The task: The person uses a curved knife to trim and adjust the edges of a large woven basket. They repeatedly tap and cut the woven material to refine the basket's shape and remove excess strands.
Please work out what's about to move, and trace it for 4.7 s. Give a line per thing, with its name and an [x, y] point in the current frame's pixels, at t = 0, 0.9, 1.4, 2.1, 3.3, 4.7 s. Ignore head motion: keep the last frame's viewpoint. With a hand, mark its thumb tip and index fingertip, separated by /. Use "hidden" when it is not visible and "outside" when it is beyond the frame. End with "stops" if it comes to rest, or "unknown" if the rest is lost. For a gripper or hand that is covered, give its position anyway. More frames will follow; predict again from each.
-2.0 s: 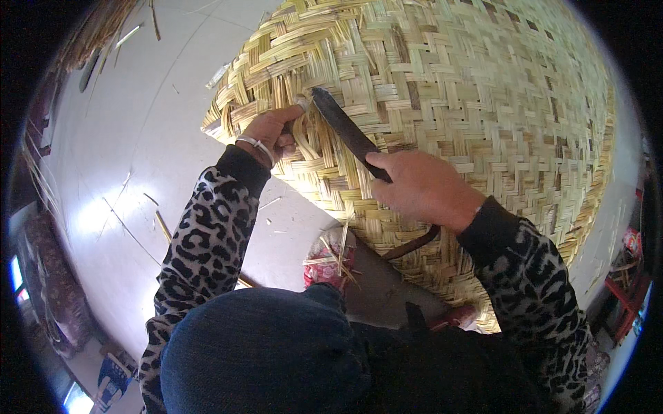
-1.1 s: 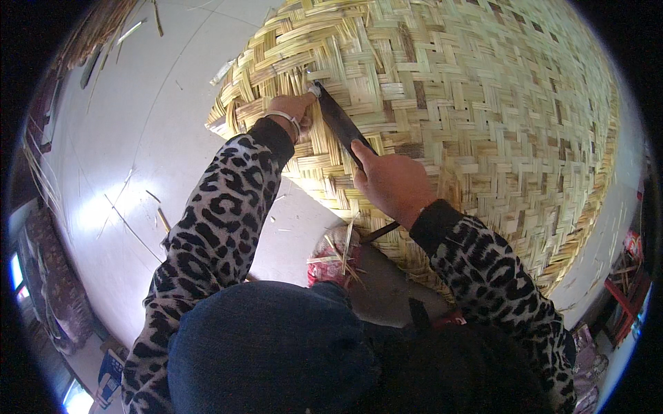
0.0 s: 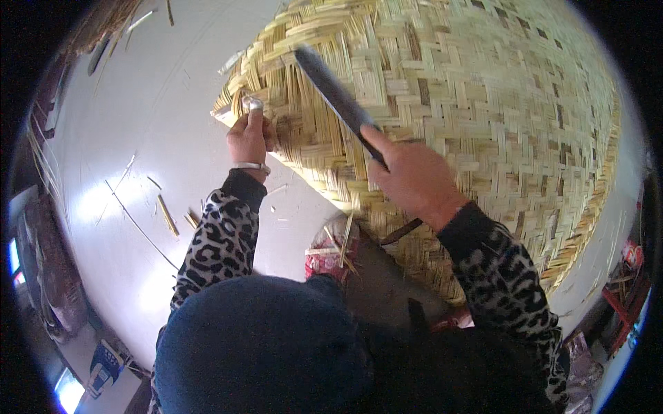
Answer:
curved dark metal knife: [363, 126] [496, 167] [562, 307] [548, 264] [539, 262] [545, 257]
left hand: [254, 111]/[265, 125] [263, 109]/[264, 123] [384, 113]/[380, 118] [470, 300]/[476, 292] [454, 293]/[467, 284] [444, 217]/[435, 205]
right hand: [373, 168]/[368, 132] [495, 213]/[512, 172] [547, 328]/[567, 311] [535, 284]/[548, 269] [530, 281]/[542, 263] [540, 271]/[549, 252]

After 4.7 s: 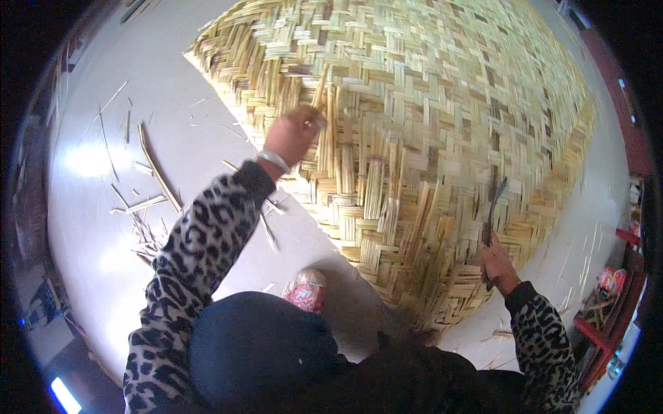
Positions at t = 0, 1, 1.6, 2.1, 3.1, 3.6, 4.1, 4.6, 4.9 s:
curved dark metal knife: [488, 234] [384, 218] [385, 213] [384, 211] [335, 183] [334, 144] [327, 141] stops
left hand: [322, 122]/[317, 117] [313, 97]/[318, 105] [320, 120]/[314, 122] [308, 114]/[302, 123] [312, 108]/[310, 108] [301, 102]/[300, 108] [304, 94]/[300, 103] [305, 111]/[299, 118] [309, 96]/[301, 106]
right hand: [481, 249]/[493, 232] [379, 255]/[392, 219] [380, 252]/[393, 217] [382, 253]/[393, 218] [341, 229]/[347, 189] [335, 166]/[338, 153] [328, 163]/[338, 156] [326, 163]/[333, 141] [330, 165]/[334, 141]

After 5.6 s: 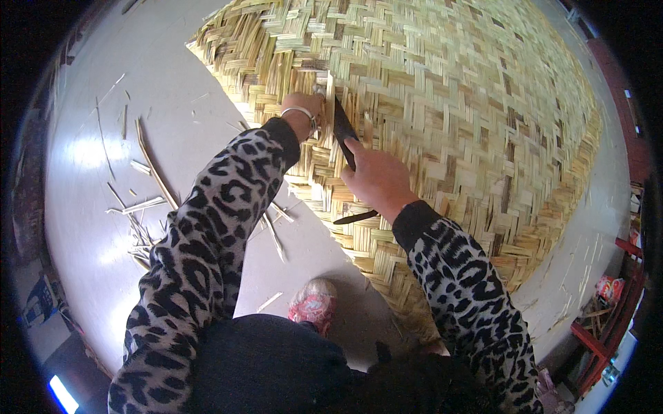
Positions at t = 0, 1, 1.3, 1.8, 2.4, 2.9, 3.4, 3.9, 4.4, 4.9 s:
curved dark metal knife: [346, 140] [349, 142] [350, 148] [370, 190] [374, 133] [374, 134] [352, 179] [357, 159] [346, 146] [347, 144]
left hand: [322, 104]/[318, 113] [320, 102]/[317, 115] [333, 127]/[324, 126] [330, 83]/[319, 91] [319, 74]/[318, 71] [318, 159]/[328, 152] [325, 107]/[325, 107] [320, 105]/[317, 111] [327, 97]/[315, 110] [331, 96]/[322, 108]
right hand: [350, 168]/[353, 144] [352, 169]/[354, 146] [354, 179]/[358, 154] [391, 237]/[385, 196] [386, 156]/[383, 134] [383, 156]/[384, 136] [365, 210]/[352, 184] [361, 182]/[366, 170] [350, 175]/[357, 155] [350, 175]/[355, 152]

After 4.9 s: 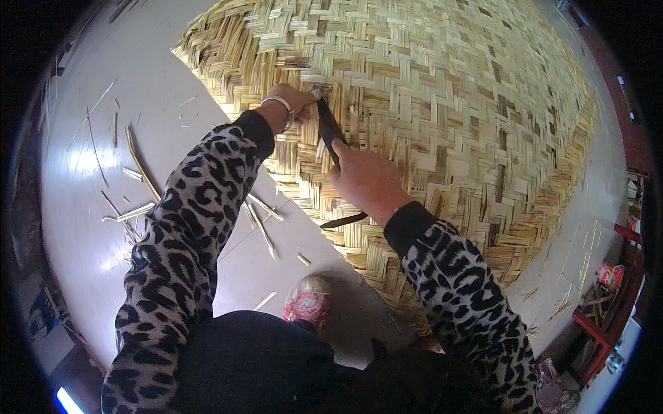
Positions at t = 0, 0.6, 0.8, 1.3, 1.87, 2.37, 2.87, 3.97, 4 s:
curved dark metal knife: [333, 140] [359, 182] [375, 200] [367, 201] [352, 171] [342, 155] [342, 153] [367, 219] [365, 221]
left hand: [316, 92]/[308, 104] [313, 111]/[292, 109] [307, 93]/[294, 93] [324, 121]/[318, 131] [313, 123]/[310, 129] [322, 112]/[314, 123] [321, 114]/[311, 123] [338, 116]/[338, 123] [337, 115]/[336, 123]
right hand: [337, 170]/[342, 147] [367, 222]/[371, 191] [387, 242]/[387, 202] [386, 236]/[372, 203] [356, 194]/[358, 176] [342, 188]/[350, 162] [346, 187]/[352, 161] [388, 257]/[373, 221] [384, 262]/[367, 225]

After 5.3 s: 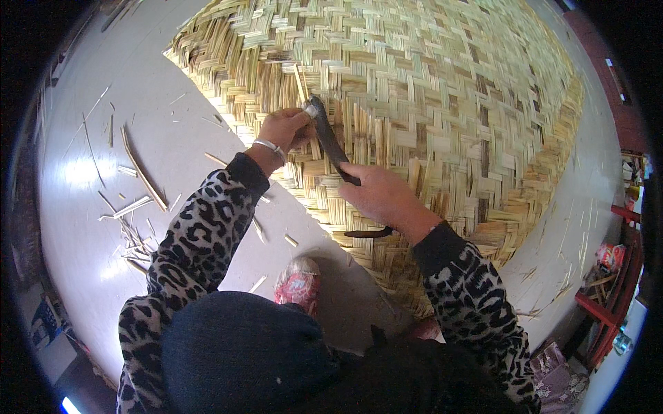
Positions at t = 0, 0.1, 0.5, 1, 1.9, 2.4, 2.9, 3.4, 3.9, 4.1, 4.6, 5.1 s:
curved dark metal knife: [340, 161] [339, 159] [335, 152] [341, 160] [365, 187] [362, 184] [345, 165] [345, 163] [360, 175] [392, 214] [411, 203] [380, 222]
left hand: [306, 110]/[311, 117] [308, 108]/[313, 115] [315, 116]/[316, 127] [312, 121]/[298, 125] [322, 130]/[322, 135] [319, 124]/[315, 135] [322, 127]/[314, 137] [328, 132]/[321, 141] [334, 142]/[312, 144] [333, 149]/[316, 146] [347, 133]/[337, 132] [342, 151]/[338, 156]
right hand: [344, 188]/[348, 166] [345, 186]/[348, 166] [336, 184]/[345, 167] [345, 195]/[349, 174] [374, 219]/[366, 198] [371, 218]/[371, 193] [345, 195]/[351, 175] [349, 195]/[352, 170] [367, 210]/[368, 183] [410, 257]/[405, 224] [424, 246]/[413, 213] [403, 261]/[386, 230]

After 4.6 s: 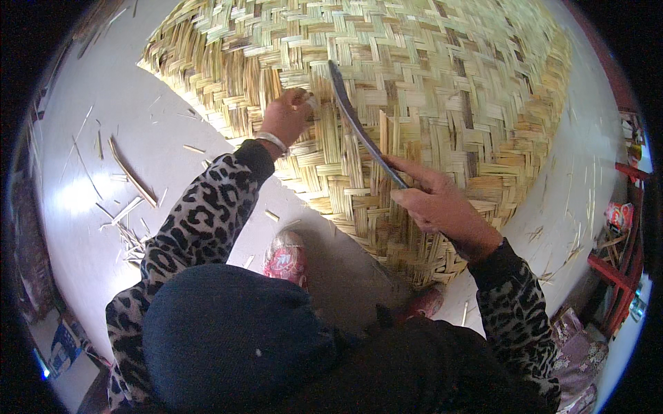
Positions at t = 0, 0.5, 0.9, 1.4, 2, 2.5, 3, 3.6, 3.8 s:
curved dark metal knife: [377, 155] [344, 177] [343, 156] [331, 143] [342, 149] [385, 157] [356, 166] [353, 163] [350, 165]
left hand: [313, 101]/[304, 103] [311, 120]/[308, 126] [302, 114]/[304, 119] [305, 108]/[304, 116] [312, 125]/[297, 126] [327, 108]/[331, 114] [311, 121]/[311, 124] [313, 114]/[313, 122] [316, 115]/[314, 123]
right hand: [397, 198]/[384, 167] [372, 215]/[354, 187] [356, 185]/[353, 167] [337, 177]/[342, 154] [350, 188]/[353, 157] [409, 201]/[395, 175] [369, 198]/[364, 172] [369, 194]/[366, 177] [360, 196]/[362, 176]

